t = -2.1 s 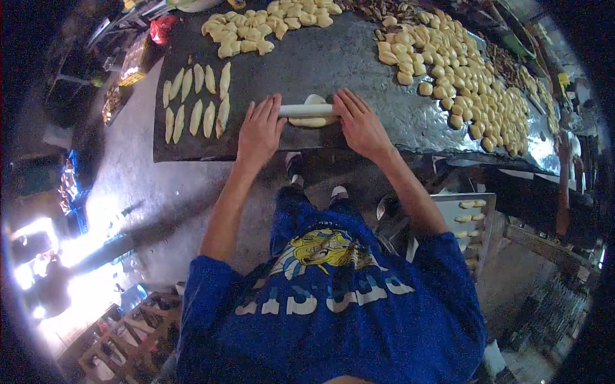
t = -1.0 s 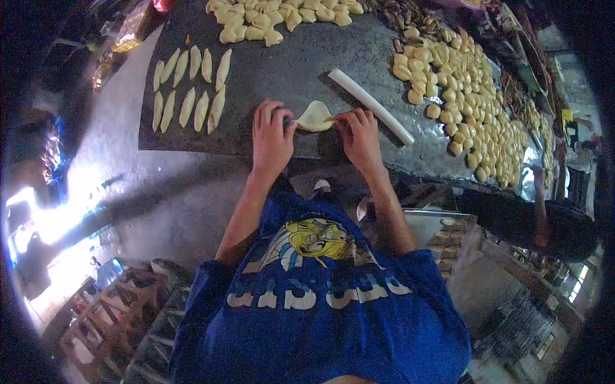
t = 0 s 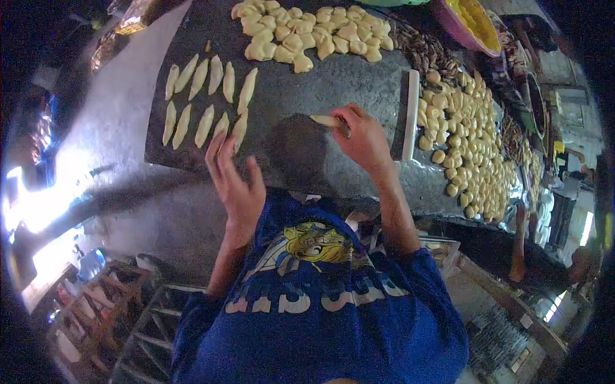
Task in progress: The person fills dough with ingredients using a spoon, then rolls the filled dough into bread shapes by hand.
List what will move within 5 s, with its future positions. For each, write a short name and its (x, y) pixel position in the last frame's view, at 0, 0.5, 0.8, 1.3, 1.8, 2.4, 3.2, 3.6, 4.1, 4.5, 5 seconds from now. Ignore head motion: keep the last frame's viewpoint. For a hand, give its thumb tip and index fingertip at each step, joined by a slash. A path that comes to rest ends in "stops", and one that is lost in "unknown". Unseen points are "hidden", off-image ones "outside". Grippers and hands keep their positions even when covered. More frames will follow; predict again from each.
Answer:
pale dough piece: (329, 121) (269, 138) stops
pale dough piece: hidden hidden hidden (355, 37) (331, 176) (328, 159) outside outside (307, 159) (311, 118) (271, 106)
left hand: (249, 158)/(234, 135) (194, 171)/(174, 152) (201, 154)/(192, 135) (213, 141)/(205, 121) (319, 178)/(319, 167) (356, 167)/(356, 151) (229, 108)/(236, 95) (245, 98)/(256, 89) (289, 160)/(295, 155) (289, 106)/(302, 107) (261, 106)/(268, 93)
right hand: (334, 129)/(336, 112) (299, 102)/(308, 93) (314, 55)/(320, 44) (352, 33)/(348, 30) (329, 179)/(340, 164) (369, 154)/(342, 144) outside outside (318, 153)/(315, 153) (350, 125)/(348, 115) (414, 34)/(417, 33)

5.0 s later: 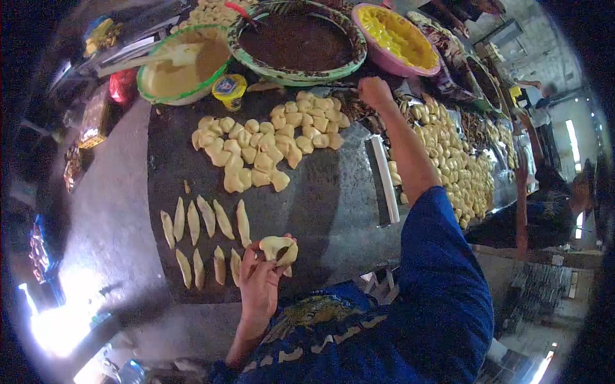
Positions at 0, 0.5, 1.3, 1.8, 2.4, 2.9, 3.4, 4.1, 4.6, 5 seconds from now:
pale dough piece: (279, 251) (311, 249) (388, 283) (376, 272) (360, 262) (372, 267) (369, 268) (355, 253) (370, 274) (393, 299)
brown filling strip: (354, 89) (325, 245) hidden hidden hidden hidden hidden hidden hidden hidden
left hand: (272, 256)/(270, 238) (300, 261)/(298, 236) (385, 288)/(385, 274) (373, 281)/(375, 271) (352, 271)/(351, 260) (365, 273)/(365, 263) (360, 272)/(357, 265) (339, 264)/(338, 259) (365, 281)/(366, 272) (388, 303)/(387, 296)
right hand: (361, 93)/(362, 90) (345, 236)/(339, 229) (394, 280)/(394, 273) (384, 271)/(381, 266) (383, 262)/(382, 254) (387, 264)/(383, 259) (380, 267)/(377, 260) (374, 253)/(378, 243) (379, 280)/(380, 270) (403, 302)/(401, 293)

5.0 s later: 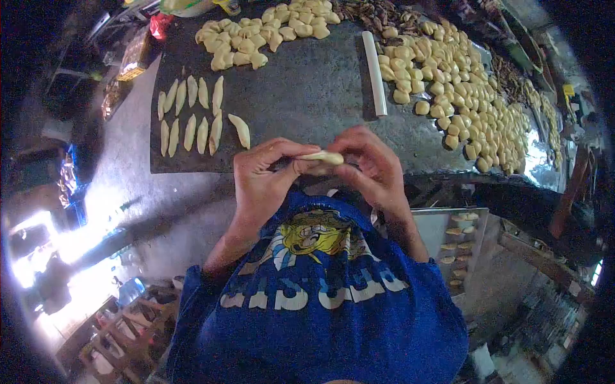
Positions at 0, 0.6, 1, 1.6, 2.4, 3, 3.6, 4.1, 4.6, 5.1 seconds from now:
white rolling pin: (375, 73) (375, 73) (375, 73) (375, 73) (305, 133) (316, 121) (317, 107) (309, 130) (314, 109) (314, 112)
pale dough piece: (322, 158) (321, 148) (319, 142) (314, 132) stops
left hand: (312, 161)/(312, 150) (310, 151)/(312, 138) (305, 144)/(307, 135) (293, 145)/(291, 130) (281, 144)/(288, 119) (298, 102)/(286, 76) (299, 79)/(292, 56) (295, 128)/(286, 104) (301, 77)/(287, 51) (295, 84)/(279, 59)
right hand: (336, 167)/(335, 152) (337, 151)/(337, 139) (337, 144)/(337, 136) (337, 146)/(336, 128) (344, 147)/(332, 126) (332, 104)/(344, 81) (351, 117)/(343, 100) (340, 141)/(335, 124) (331, 93)/(347, 71) (347, 124)/(341, 104)

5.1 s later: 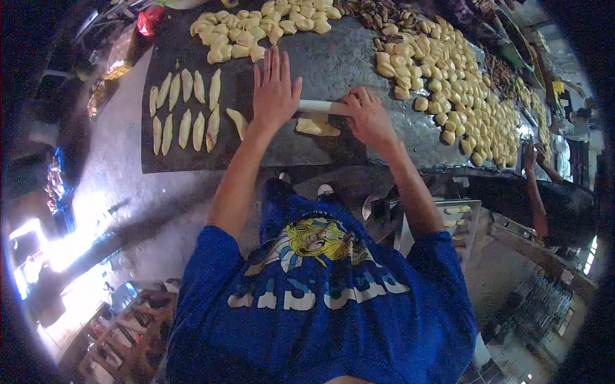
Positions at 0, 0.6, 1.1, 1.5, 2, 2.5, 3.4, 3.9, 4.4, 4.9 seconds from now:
white rolling pin: (315, 107) (310, 127) (309, 134) (311, 129) (306, 128) (310, 132) (382, 73) stops
pale dough piece: (317, 125) (317, 125) (317, 125) (317, 125) (317, 125) (317, 125) (316, 131) (314, 126) (315, 94) (306, 97)
left hand: (299, 78)/(282, 52) (292, 141)/(287, 121) (288, 154)/(286, 131) (291, 144)/(285, 122) (288, 139)/(286, 119) (290, 149)/(289, 128) (299, 160)/(297, 145) (293, 136)/(285, 123) (284, 56)/(278, 42) (246, 111)/(232, 94)
right hand: (350, 120)/(344, 99) (354, 146)/(348, 124) (354, 149)/(342, 130) (351, 143)/(343, 123) (351, 140)/(340, 121) (354, 147)/(342, 130) (355, 146)/(351, 129) (334, 133)/(340, 124) (353, 69)/(363, 64) (315, 100)/(310, 86)

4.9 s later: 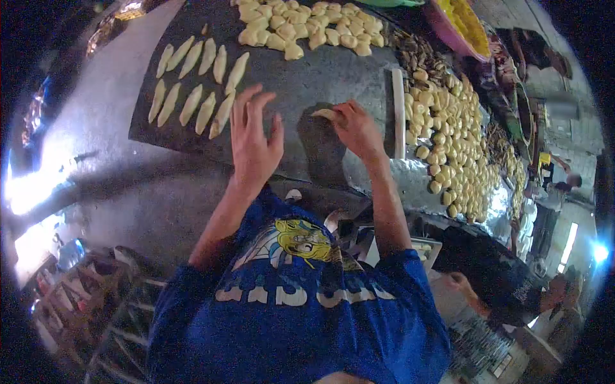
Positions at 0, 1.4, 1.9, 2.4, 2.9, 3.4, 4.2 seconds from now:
pale dough piece: (326, 114) (268, 77) stops
pale dough piece: hidden hidden (335, 35) (369, 71) (348, 80) (327, 90) outside
left hand: (275, 116)/(271, 95) (198, 96)/(194, 76) (201, 87)/(198, 66) (337, 104)/(341, 76) (394, 195)/(412, 176) (336, 110)/(337, 85) (222, 65)/(228, 52)
right hand: (336, 122)/(336, 107) (316, 48)/(327, 41) (337, 42)/(333, 28) (373, 81)/(377, 64) (370, 190)/(368, 183) (394, 93)/(347, 66) outside

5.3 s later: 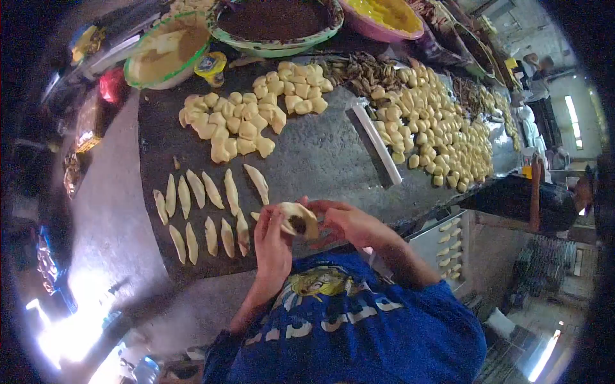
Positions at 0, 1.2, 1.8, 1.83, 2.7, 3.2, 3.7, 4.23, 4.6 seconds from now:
pale dough piece: (299, 221) (244, 218) (270, 213) (276, 213) (371, 249) (373, 250) (364, 246) (359, 233) (344, 214)
brown filling strip: hidden hidden (323, 104) (322, 124) (371, 249) hidden hidden hidden hidden
left hand: (278, 212)/(291, 207) (232, 226)/(236, 205) (256, 221)/(259, 201) (260, 221)/(263, 202) (361, 248)/(364, 236) (375, 251)/(374, 244) (359, 247)/(357, 236) (344, 235)/(341, 225) (328, 221)/(327, 217)
right hand: (320, 213)/(304, 212) (349, 57)/(344, 55) (332, 103)/(331, 98) (332, 121)/(331, 115) (379, 265)/(382, 265) (383, 246)/(382, 236) (378, 241)/(371, 238) (379, 229)/(373, 223) (364, 212)/(364, 207)

